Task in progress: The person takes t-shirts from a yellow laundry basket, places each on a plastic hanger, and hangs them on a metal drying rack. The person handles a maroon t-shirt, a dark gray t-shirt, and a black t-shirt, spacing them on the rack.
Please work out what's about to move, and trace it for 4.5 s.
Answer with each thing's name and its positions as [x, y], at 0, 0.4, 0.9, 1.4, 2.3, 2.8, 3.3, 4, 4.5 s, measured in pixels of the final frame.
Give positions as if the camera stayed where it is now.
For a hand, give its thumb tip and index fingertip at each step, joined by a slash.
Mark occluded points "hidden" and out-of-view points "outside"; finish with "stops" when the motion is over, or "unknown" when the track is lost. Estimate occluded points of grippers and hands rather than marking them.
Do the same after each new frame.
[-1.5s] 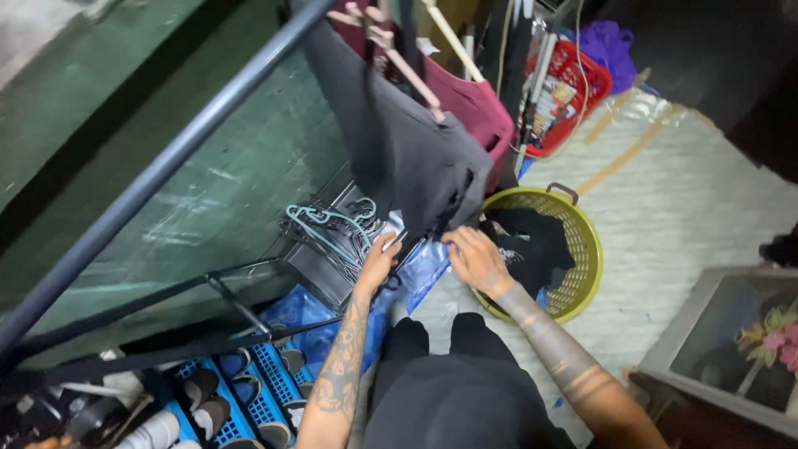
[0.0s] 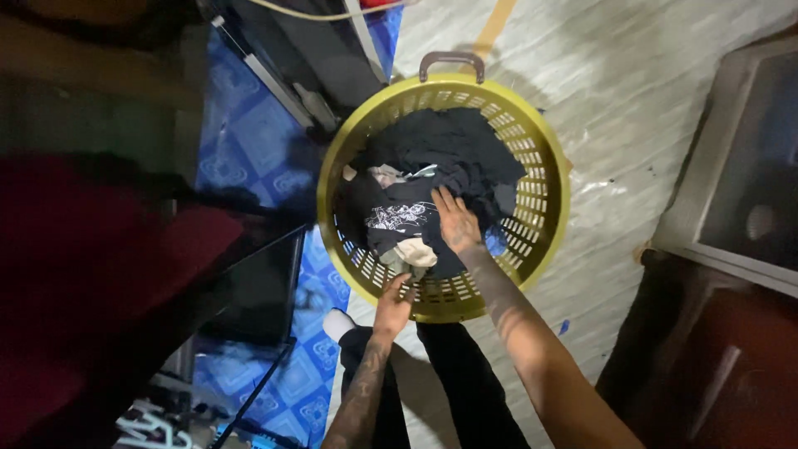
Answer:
black t-shirt with white print: [405, 218] [405, 216] [408, 212] [431, 265] hidden hidden hidden hidden hidden
left hand: [414, 289]/[410, 274] [420, 285]/[419, 272] [422, 281]/[419, 268] [435, 310]/[426, 295] outside unknown
right hand: [446, 219]/[435, 191] [434, 209]/[434, 204] [430, 212]/[425, 209] [520, 288]/[507, 289] unknown

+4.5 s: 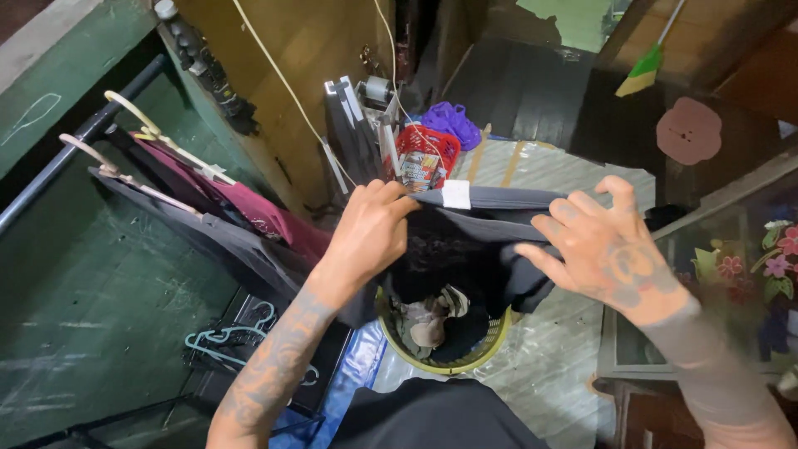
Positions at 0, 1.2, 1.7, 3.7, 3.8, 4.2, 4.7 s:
black t-shirt with white print: [461, 249] [438, 264] [416, 299] hidden [307, 430] [342, 402] [431, 313]
light blue plastic hanger: [237, 343] [237, 343] [237, 343] [230, 357] [230, 367] [356, 312] [582, 249]
left hand: [395, 218]/[414, 211] [361, 262]/[384, 238] [347, 365]/[348, 324] unknown
right hand: [522, 235]/[551, 232] [522, 219]/[501, 210] [484, 265]/[458, 237] [268, 347]/[261, 343] [275, 355]/[267, 351] [416, 347]/[411, 347] [629, 301]/[628, 270]

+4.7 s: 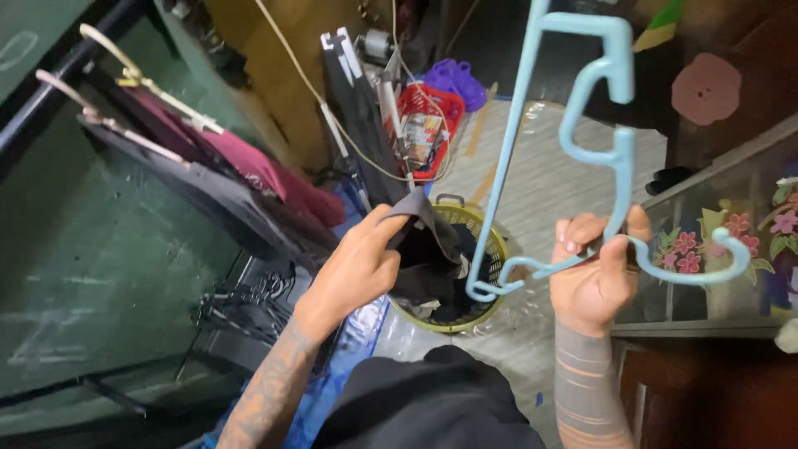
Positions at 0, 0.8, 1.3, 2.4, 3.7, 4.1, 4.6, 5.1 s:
black t-shirt with white print: [421, 256] [400, 237] [373, 204] [463, 215] [504, 221] [497, 228] [458, 226] [429, 188]
light blue plastic hanger: [574, 175] [389, 156] [363, 148] [495, 118] [573, 131] [551, 135] [490, 111] [386, 62]
left hand: [385, 257]/[411, 224] [320, 194]/[336, 138] [249, 167]/[269, 126] [391, 114]/[396, 62] [392, 155]/[400, 135] [353, 164]/[362, 146] [342, 153]/[336, 135] [260, 133]/[260, 128]
right hand: [623, 239]/[624, 208] [472, 180]/[460, 173] [443, 148]/[435, 148] [537, 115]/[533, 116] [603, 124]/[598, 118] [578, 124]/[571, 126] [531, 109]/[508, 85] [584, 77]/[570, 73]

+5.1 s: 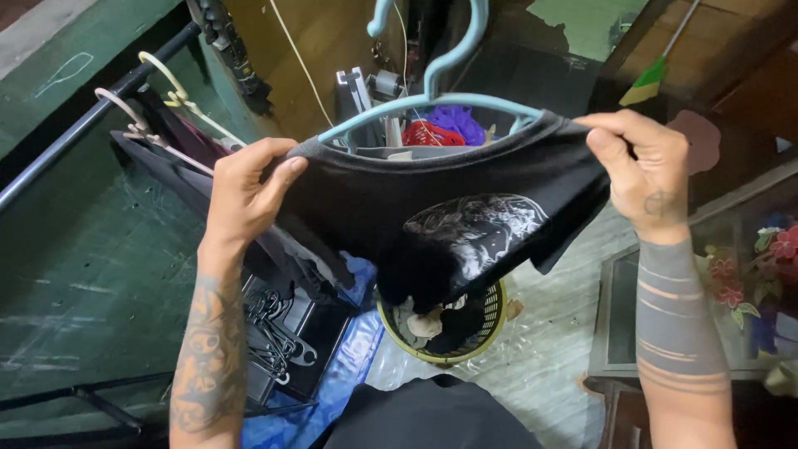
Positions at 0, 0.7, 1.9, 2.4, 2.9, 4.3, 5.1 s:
black t-shirt with white print: [449, 218] [485, 219] [446, 217] [442, 229] [487, 230] [507, 254] [535, 267]
light blue plastic hanger: [430, 110] [496, 88] [424, 97] [465, 111] [528, 114] [643, 162] [663, 164]
left hand: [300, 159]/[299, 155] [350, 127]/[341, 126] [287, 120]/[282, 123] [323, 123]/[320, 117] [328, 139]/[331, 136] [385, 171]/[391, 153] [462, 154]/[471, 138]
right hand: [589, 131]/[576, 127] [645, 118]/[647, 126] [695, 255]/[691, 244] [571, 158]/[571, 153] [653, 162]/[670, 149] [688, 149]/[672, 160] [703, 163]/[689, 154]

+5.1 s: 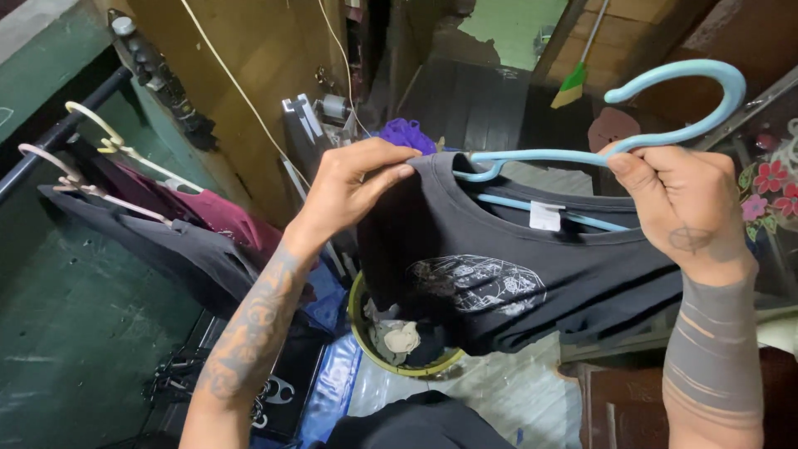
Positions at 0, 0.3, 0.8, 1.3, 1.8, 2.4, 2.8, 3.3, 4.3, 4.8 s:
black t-shirt with white print: [493, 268] [499, 268] [463, 260] [454, 243] [451, 221] [485, 260] [489, 264] [479, 268] [428, 229] [427, 233]
light blue plastic hanger: [586, 162] [562, 162] [508, 163] [557, 146] [590, 139] [576, 146] [563, 153] [532, 158] [420, 105] [419, 102]
left hand: [411, 172]/[417, 156] [403, 174]/[409, 159] [381, 159]/[383, 160] [322, 120]/[322, 119] [323, 27]/[325, 38] [399, 112]/[408, 99] [401, 141]/[408, 132] [389, 185]/[371, 185] [374, 106]/[357, 120] [373, 105]/[358, 118]
right hand: [617, 159]/[605, 152] [580, 161]/[582, 160] [511, 163]/[505, 156] [569, 134]/[568, 149] [603, 138]/[609, 186] [600, 139]/[606, 189] [577, 148]/[578, 174] [543, 152]/[539, 147] [585, 183]/[600, 194] [586, 166]/[581, 147]

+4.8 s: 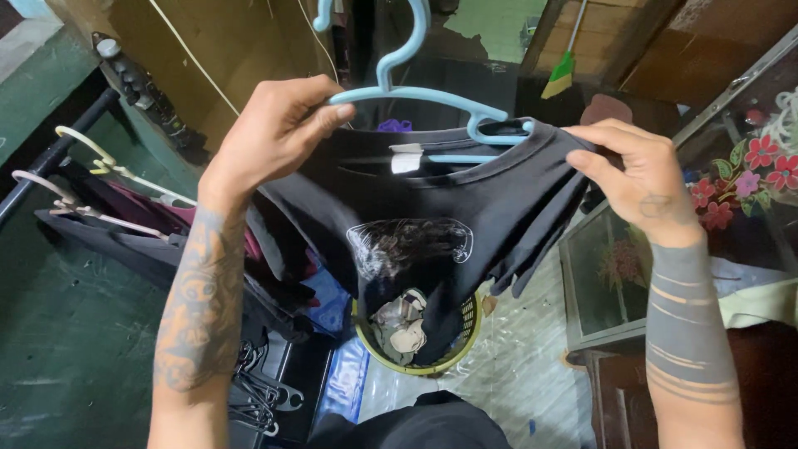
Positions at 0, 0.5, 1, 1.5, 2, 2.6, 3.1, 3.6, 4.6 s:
black t-shirt with white print: [418, 231] [427, 240] [454, 234] [448, 233] [463, 240] [451, 238] [475, 208] [448, 241] [307, 200]
light blue plastic hanger: [399, 102] [426, 118] [507, 92] [540, 112] [531, 98] [488, 96] [512, 58] [467, 142] [270, 95]
left hand: [354, 109]/[340, 122] [381, 123]/[375, 131] [286, 125]/[296, 125] [293, 63]/[301, 57] [324, 124]/[318, 129] [338, 144]/[322, 139] [340, 200]/[343, 194] [369, 281]/[372, 279] [246, 311]/[242, 306]
right hand: [571, 154]/[564, 135] [558, 150]/[552, 135] [642, 158]/[646, 149] [678, 188]/[684, 176] [682, 166]/[685, 164] [599, 132]/[610, 134] [596, 121]/[609, 132] [549, 219]/[563, 203] [350, 148]/[357, 134]

